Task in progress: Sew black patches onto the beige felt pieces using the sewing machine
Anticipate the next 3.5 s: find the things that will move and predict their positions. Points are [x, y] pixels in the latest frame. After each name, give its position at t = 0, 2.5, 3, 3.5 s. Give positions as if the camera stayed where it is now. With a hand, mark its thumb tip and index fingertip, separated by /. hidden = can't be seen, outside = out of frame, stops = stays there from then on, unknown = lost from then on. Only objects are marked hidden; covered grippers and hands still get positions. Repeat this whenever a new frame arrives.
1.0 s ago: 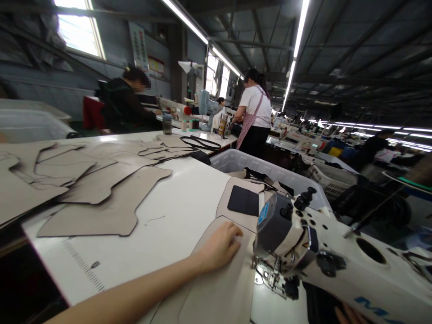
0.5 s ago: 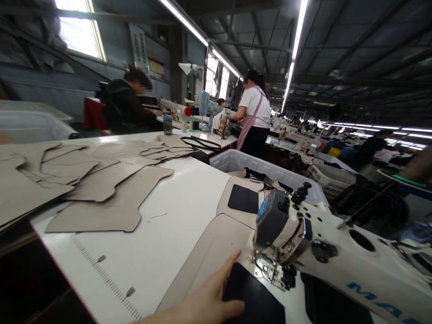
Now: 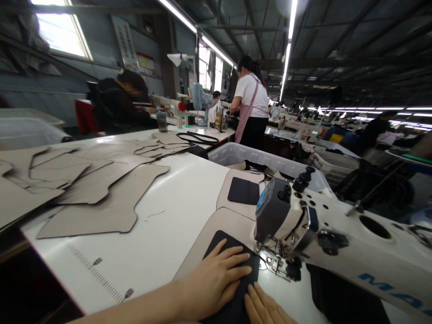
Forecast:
beige felt piece: [213, 248] [217, 253] [223, 238] [229, 245]
black patch: [229, 270] [236, 237] [237, 222] [238, 223]
left hand: [236, 283]/[255, 273] [240, 273]/[249, 281] [246, 251]/[251, 259] [250, 289]/[262, 276]
right hand: [260, 309]/[247, 297] [272, 302]/[255, 291] [278, 296]/[257, 271] [279, 287]/[264, 273]

